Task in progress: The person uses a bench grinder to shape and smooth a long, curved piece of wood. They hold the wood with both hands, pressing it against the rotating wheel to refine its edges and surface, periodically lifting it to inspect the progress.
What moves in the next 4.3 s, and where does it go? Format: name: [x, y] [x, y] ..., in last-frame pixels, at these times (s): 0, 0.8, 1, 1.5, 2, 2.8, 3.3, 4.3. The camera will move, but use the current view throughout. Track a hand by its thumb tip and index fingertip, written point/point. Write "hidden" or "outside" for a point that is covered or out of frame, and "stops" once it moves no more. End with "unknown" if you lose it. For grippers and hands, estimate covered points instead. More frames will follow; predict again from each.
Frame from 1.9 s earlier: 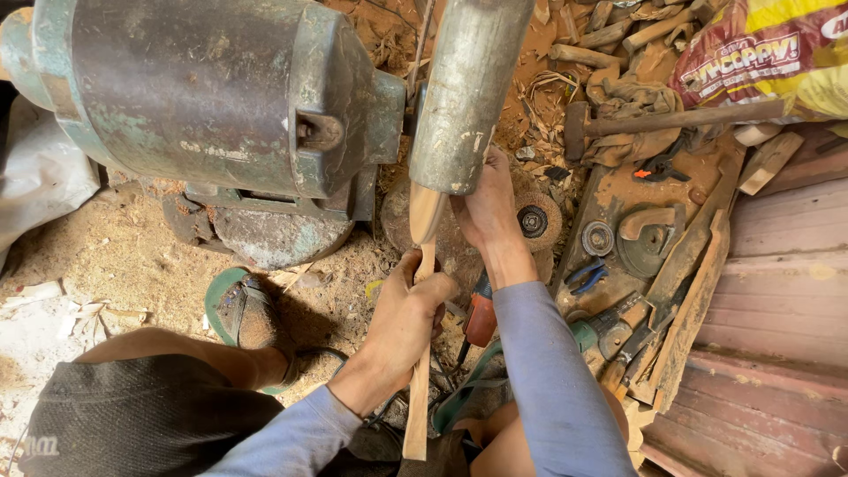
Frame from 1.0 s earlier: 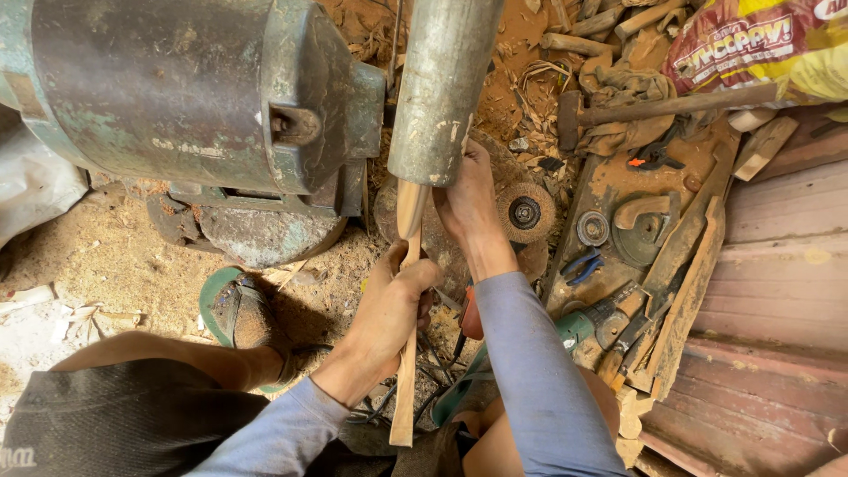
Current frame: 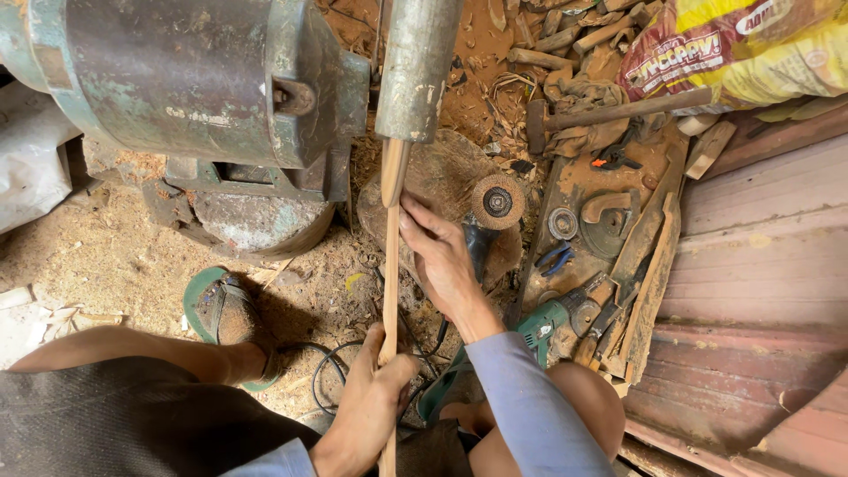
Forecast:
long curved carved wooden piece: [392, 285] [397, 265] [399, 259] [401, 245] [400, 253] [392, 284] [461, 243] [405, 230]
left hand: [413, 361]/[387, 327] [423, 336]/[412, 308] [423, 327]/[407, 293] [424, 298]/[396, 270] [420, 314]/[393, 282] [417, 380]/[404, 351] [437, 381]/[384, 306] [429, 277]/[427, 267]
right hand: [402, 224]/[396, 196] [410, 204]/[400, 178] [412, 194]/[401, 172] [417, 174]/[407, 161] [412, 189]/[399, 171] [402, 246]/[394, 216] [502, 223]/[478, 189] [420, 165]/[407, 143]

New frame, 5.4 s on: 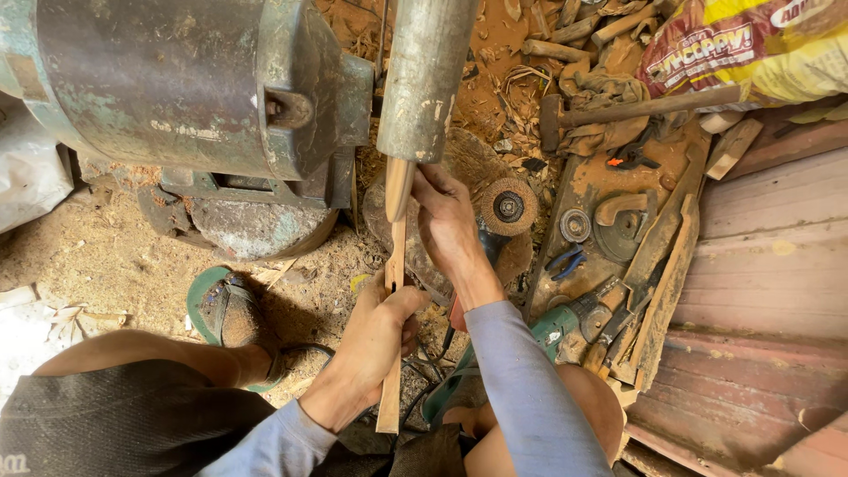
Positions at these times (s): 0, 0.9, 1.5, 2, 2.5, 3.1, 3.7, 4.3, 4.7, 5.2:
long curved carved wooden piece: [398, 245] [393, 293] [398, 263] [399, 247] [403, 239] [403, 238] [388, 270] [438, 254] [459, 247] [470, 239]
left hand: [423, 297]/[417, 287] [423, 387]/[410, 357] [425, 343]/[416, 308] [424, 315]/[422, 292] [427, 289]/[423, 276] [426, 287]/[420, 276] [413, 351]/[408, 326] [432, 389]/[392, 326] [428, 393]/[393, 319] [426, 394]/[390, 322]
right hand: [413, 175]/[399, 160] [407, 253]/[402, 218] [413, 203]/[405, 174] [415, 184]/[408, 157] [425, 165]/[412, 160] [427, 162]/[413, 156] [403, 213]/[395, 190] [476, 226]/[448, 201] [504, 234]/[474, 200] [511, 242]/[481, 194]

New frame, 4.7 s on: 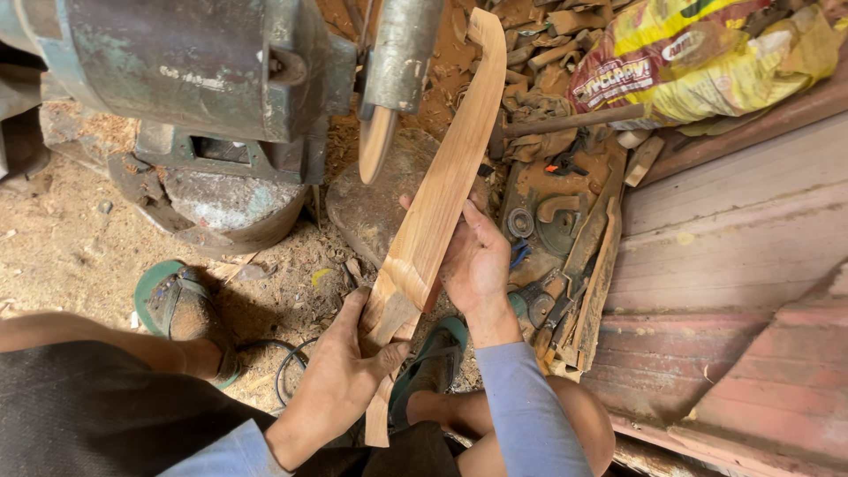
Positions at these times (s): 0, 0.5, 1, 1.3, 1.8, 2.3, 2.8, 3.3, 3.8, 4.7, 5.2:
long curved carved wooden piece: [433, 219] [443, 210] [447, 198] [454, 205] [408, 217] [341, 210] [328, 229] [377, 238] [419, 234] [433, 240] [463, 272]
left hand: [408, 348]/[373, 289] [406, 347]/[371, 288] [406, 339]/[370, 288] [384, 324]/[367, 267] [255, 242]/[184, 182] [288, 247]/[311, 209] [250, 250]/[274, 227] [232, 242]/[275, 216] [277, 264]/[323, 239] [338, 302]/[357, 250] [431, 402]/[436, 330]
right hand: [471, 206]/[445, 180] [477, 210]/[451, 174] [479, 209]/[449, 173] [481, 206]/[468, 182] [492, 228]/[480, 213] [436, 265]/[408, 248] [448, 270]/[414, 261] [494, 252]/[466, 247] [480, 249]/[470, 241] [489, 240]/[476, 230] [488, 231]/[464, 221]

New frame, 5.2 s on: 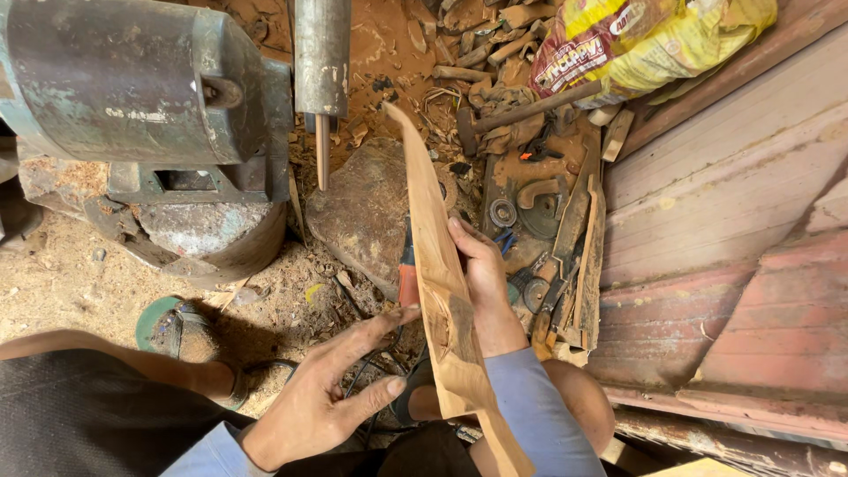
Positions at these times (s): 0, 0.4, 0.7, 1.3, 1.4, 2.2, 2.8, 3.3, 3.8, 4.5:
long curved carved wooden piece: [436, 265] [431, 264] [426, 257] [418, 248] stops
left hand: [400, 386]/[402, 319] [380, 354]/[386, 304] [369, 335]/[380, 303] [383, 339]/[391, 313] [384, 339]/[392, 313] [379, 336]/[391, 311] stops
right hand: [454, 223]/[432, 217] [453, 223]/[434, 215] [456, 221]/[444, 208] [451, 223]/[443, 206] [450, 223]/[444, 205] stops

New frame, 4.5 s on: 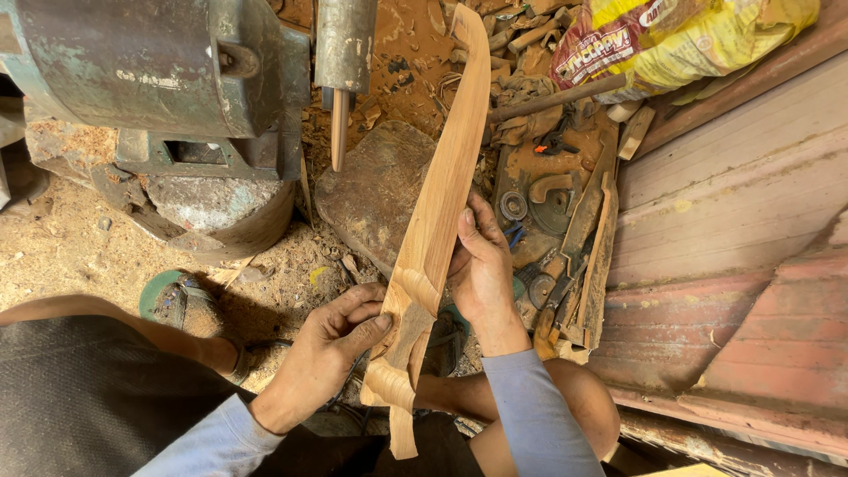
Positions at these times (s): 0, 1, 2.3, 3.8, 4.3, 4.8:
long curved carved wooden piece: [431, 236] [428, 239] [364, 195] [361, 201] stops
left hand: [388, 322]/[401, 300] [388, 325]/[402, 306] [384, 218]/[380, 219] [377, 207]/[381, 215] [374, 227]/[378, 228] [366, 209]/[379, 210]
right hand: [467, 215]/[461, 189] [464, 217]/[454, 193] [384, 151]/[378, 132] [375, 153]/[366, 139] [377, 166]/[366, 149] [374, 156]/[362, 149]

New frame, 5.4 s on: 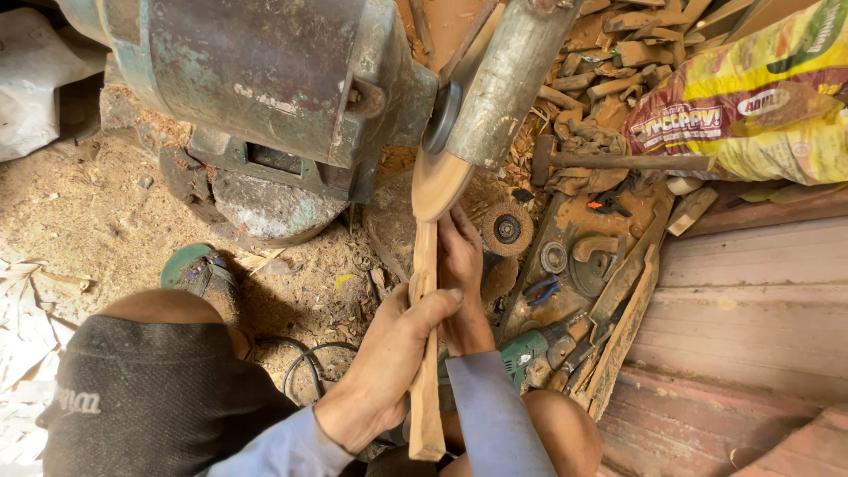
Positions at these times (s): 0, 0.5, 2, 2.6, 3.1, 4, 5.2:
long curved carved wooden piece: [425, 245] [430, 246] [441, 245] [453, 239] [443, 236] [438, 238] [432, 270]
left hand: [453, 300]/[451, 289] [458, 288]/[454, 281] [466, 272]/[464, 268] [479, 298]/[440, 277] [472, 265]/[459, 256] [476, 262]/[464, 262] [464, 345]/[422, 313]
right hand: [446, 212]/[438, 195] [449, 201]/[440, 183] [463, 190]/[451, 170] [488, 207]/[473, 186] [459, 195]/[449, 181] [456, 186]/[440, 174] [461, 240]/[447, 210]

